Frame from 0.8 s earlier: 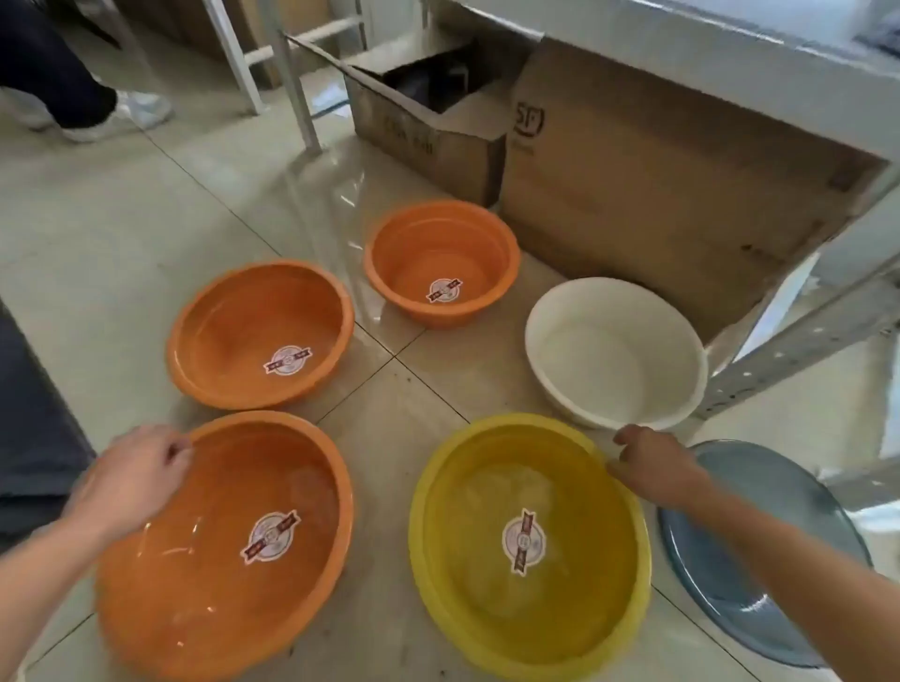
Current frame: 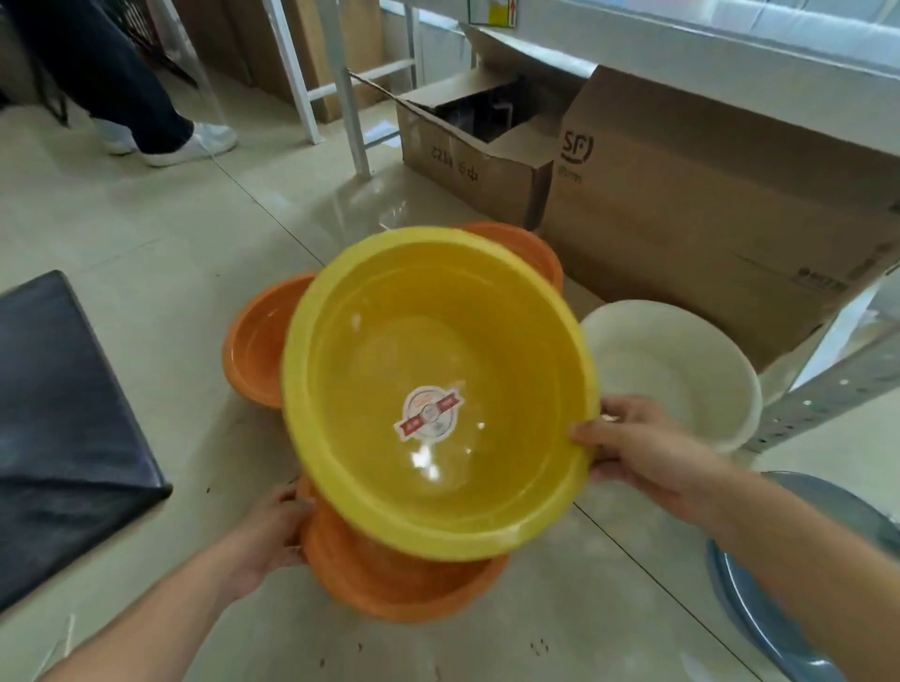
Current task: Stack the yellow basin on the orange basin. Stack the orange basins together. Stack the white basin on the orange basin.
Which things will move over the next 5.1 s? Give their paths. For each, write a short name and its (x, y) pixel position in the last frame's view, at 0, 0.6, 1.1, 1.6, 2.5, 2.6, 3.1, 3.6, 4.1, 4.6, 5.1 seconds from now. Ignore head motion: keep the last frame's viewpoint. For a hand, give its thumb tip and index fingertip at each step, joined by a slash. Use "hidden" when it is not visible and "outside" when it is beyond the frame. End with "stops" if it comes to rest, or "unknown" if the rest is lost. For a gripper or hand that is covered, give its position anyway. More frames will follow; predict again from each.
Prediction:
yellow basin: (439, 394) (423, 500) (422, 499) (416, 603) hidden hidden hidden hidden hidden hidden hidden
orange basin: (263, 342) (263, 342) (274, 290) (410, 446) (424, 494) (423, 491) (424, 474) (440, 491) hidden hidden hidden
orange basin: (523, 253) (523, 253) (523, 253) (523, 253) (523, 253) (523, 253) (466, 261) (467, 256) (448, 468) (456, 469) (468, 469)
white basin: (671, 374) (671, 374) (671, 374) (671, 374) (671, 374) (671, 374) (671, 374) (671, 374) (671, 374) (671, 374) (640, 319)
left hand: (310, 512)/(323, 508) (282, 429)/(303, 453) (240, 343)/(245, 344) (313, 486)/(335, 488) (331, 520)/(329, 512) (333, 520)/(327, 513) (336, 514)/(339, 506) (326, 488)/(360, 503) (322, 465)/(366, 471) (377, 493)/(376, 460) (388, 484)/(389, 452)
right hand: (571, 441)/(557, 424) (510, 508)/(534, 508) (516, 525)/(510, 528) (544, 463)/(517, 502) (650, 432)/(644, 446) (619, 427)/(606, 445) (509, 290)/(506, 300) (565, 333)/(557, 316) (530, 494)/(556, 516) (662, 419)/(652, 440) (660, 421)/(649, 413)

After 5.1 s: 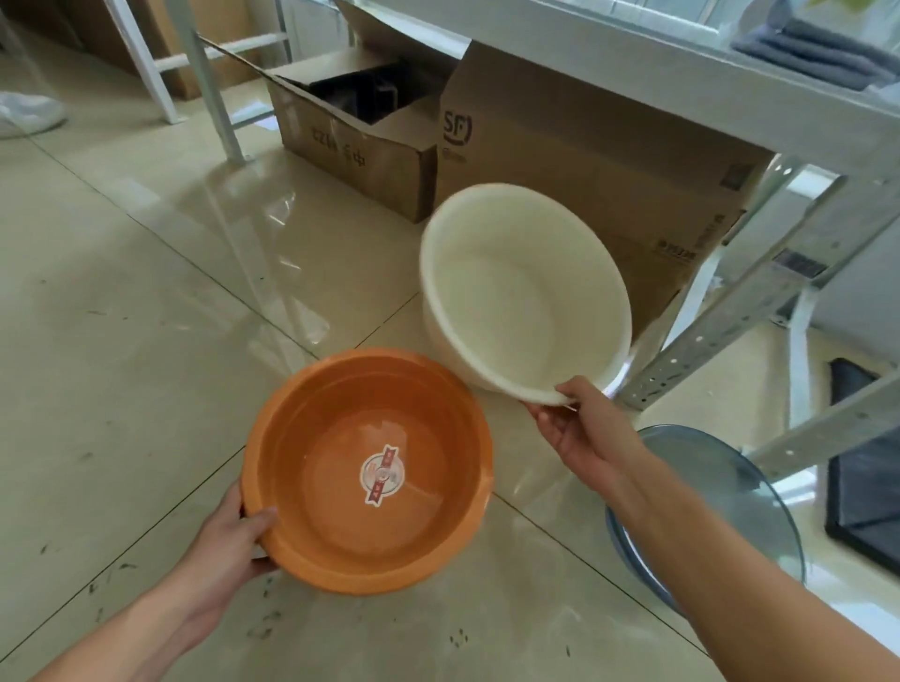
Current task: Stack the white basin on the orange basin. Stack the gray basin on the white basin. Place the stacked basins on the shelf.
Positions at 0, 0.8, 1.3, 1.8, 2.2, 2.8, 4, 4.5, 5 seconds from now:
large orange basin: hidden hidden hidden hidden hidden hidden (434, 337) outside outside
white basin: (525, 294) (377, 462) (374, 463) (371, 464) (375, 569) (382, 574) (447, 291) outside outside
translucent gray basin: (720, 509) (720, 509) (747, 530) (642, 365) (376, 450) (368, 458) (477, 65) outside outside
left hand: (274, 502)/(275, 465) (281, 477)/(291, 455) unknown
right hand: (550, 392)/(541, 386) (488, 485)/(502, 524) (697, 591)/(673, 601) (632, 475)/(610, 468) (468, 469)/(458, 484) (478, 455)/(495, 449) (617, 165)/(577, 210) outside outside

